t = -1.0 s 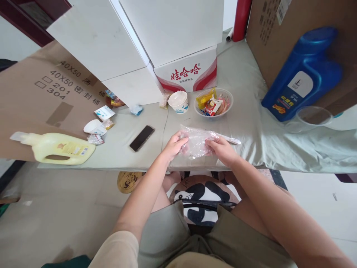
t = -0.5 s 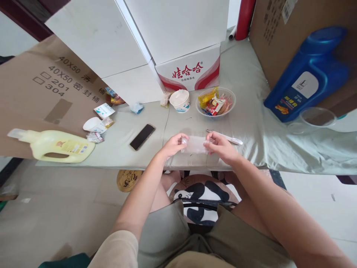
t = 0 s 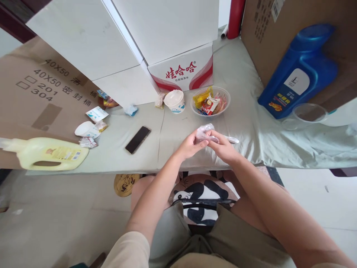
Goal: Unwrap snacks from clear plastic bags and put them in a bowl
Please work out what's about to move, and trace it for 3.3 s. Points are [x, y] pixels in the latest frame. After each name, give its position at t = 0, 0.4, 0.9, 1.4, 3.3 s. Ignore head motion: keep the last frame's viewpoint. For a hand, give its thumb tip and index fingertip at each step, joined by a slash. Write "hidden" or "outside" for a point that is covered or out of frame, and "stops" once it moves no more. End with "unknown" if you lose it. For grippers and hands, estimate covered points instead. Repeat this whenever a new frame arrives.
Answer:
clear plastic bag: [205, 134] [163, 107] hidden hidden hidden
white paper cup with blue pattern: [175, 101] [175, 101] [175, 101] [175, 101] [184, 106]
left hand: [209, 141]/[207, 132] [165, 105]/[162, 107] unknown
right hand: [203, 140]/[206, 141] [204, 134]/[206, 137] [196, 136]/[196, 138] [194, 137]/[193, 138] unknown

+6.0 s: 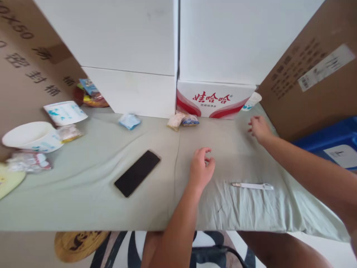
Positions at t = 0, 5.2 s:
left hand: [210, 159]/[212, 151] [195, 154]/[186, 141]
right hand: [250, 119]/[250, 117] [205, 146]/[206, 156]

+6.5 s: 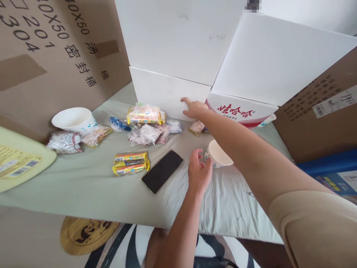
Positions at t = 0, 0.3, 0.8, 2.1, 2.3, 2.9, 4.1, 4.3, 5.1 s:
white paper cup with blue pattern: [219, 154] [219, 154] [222, 155] [226, 152] stops
white utility knife: [262, 194] [262, 194] [262, 194] [262, 194] [262, 194] [261, 189] [242, 179] [243, 178] [248, 182]
blue and yellow snack packets: [210, 127] [210, 127] [210, 127] [212, 124] [217, 119] [205, 179] [230, 183] [231, 182] [229, 177]
clear plastic wrap: hidden hidden hidden hidden hidden hidden [243, 192] [242, 191] [240, 184]
left hand: [208, 157]/[203, 151] [206, 157]/[201, 151] [211, 156]/[205, 150] [214, 130]/[214, 123] [220, 121]/[218, 120] [213, 191]/[212, 178] [248, 197]/[234, 177] [245, 193]/[233, 175] [240, 190]/[217, 172]
right hand: [184, 112]/[182, 101] [186, 111]/[184, 100] [253, 143]/[248, 135] [282, 188]/[280, 184] [282, 186]/[282, 183] [276, 197]/[265, 192] [251, 197]/[255, 199] [250, 192]/[252, 193] [260, 190]/[252, 185]

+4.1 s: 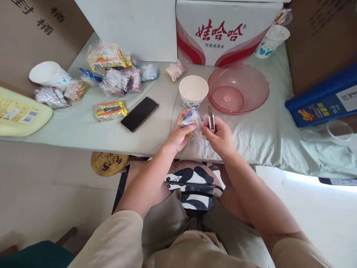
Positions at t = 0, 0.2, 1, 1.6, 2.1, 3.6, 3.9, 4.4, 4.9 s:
white utility knife: [211, 119] [215, 119] [224, 123] [230, 129] stops
blue and yellow snack packets: [190, 119] [191, 119] [184, 112] [189, 121] [189, 122] [228, 110] [222, 99] [222, 103] [222, 103]
clear plastic wrap: [195, 123] [198, 123] [190, 115] [186, 118] [169, 117] [185, 139] [186, 142] [184, 135] [186, 132]
left hand: [196, 125]/[191, 112] [196, 123]/[191, 110] [186, 118]/[171, 107] [183, 119]/[179, 112] [161, 108]/[162, 109] [172, 116]/[173, 120] [174, 117]/[174, 123] [166, 119]/[167, 114] [191, 161]/[194, 150]
right hand: [202, 127]/[206, 128] [205, 124]/[208, 126] [223, 125]/[218, 122] [207, 135]/[198, 122] [205, 131]/[204, 121] [219, 113]/[223, 107] [219, 100]/[223, 91] [205, 151]/[199, 136] [209, 150]/[205, 147]

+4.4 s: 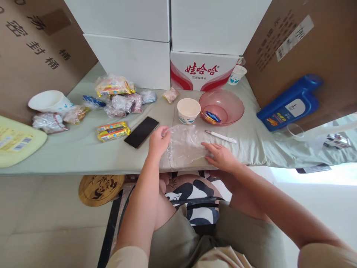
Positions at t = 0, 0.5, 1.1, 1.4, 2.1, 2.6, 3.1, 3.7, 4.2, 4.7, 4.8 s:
clear plastic wrap: [186, 145] [188, 142] [199, 148] [204, 144] [196, 142] [196, 148] [204, 158] [201, 139] [203, 143] [196, 141] [197, 142]
left hand: [169, 133]/[169, 129] [197, 167]/[197, 156] [175, 159]/[174, 160] [174, 144]/[171, 145] [168, 132]/[167, 134] [176, 140]/[172, 135] [187, 145]/[187, 136] [199, 137]/[199, 136] [190, 129]/[189, 139] [190, 138]/[188, 128] [190, 140]/[187, 126]
right hand: [206, 157]/[198, 145] [209, 157]/[205, 154] [223, 152]/[219, 155] [237, 137]/[231, 140] [228, 138]/[227, 142] [223, 152]/[221, 141] [210, 155]/[209, 135] [204, 137]/[203, 136] [217, 142]/[211, 144] [213, 141]/[206, 134] [210, 140]/[211, 124]

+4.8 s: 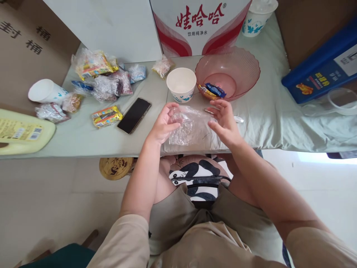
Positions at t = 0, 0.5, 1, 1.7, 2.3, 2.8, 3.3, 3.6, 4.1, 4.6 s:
clear plastic wrap: [190, 125] [193, 126] [193, 120] [186, 125] [193, 120] [171, 82] hidden hidden hidden hidden
pale pink and yellow wrapped snack: [163, 66] [163, 66] [163, 66] [163, 66] [163, 66] [163, 66] [163, 66] [161, 70] [140, 67] [186, 111]
left hand: [181, 123]/[178, 106] [186, 122]/[186, 118] [185, 117]/[182, 116] [166, 118]/[162, 111] [190, 126]/[192, 125] [172, 116]/[174, 118] [167, 118]/[169, 119] [172, 116]/[175, 115] [162, 113]/[164, 112] [183, 113]/[184, 107]
right hand: [204, 123]/[207, 102] [205, 114]/[204, 112] [203, 117]/[203, 115] [197, 127]/[202, 122] [192, 127]/[201, 115] [173, 85]/[173, 81] [168, 77]/[170, 78] [155, 73]/[148, 63] [143, 80]/[137, 77] [191, 133]/[182, 124]

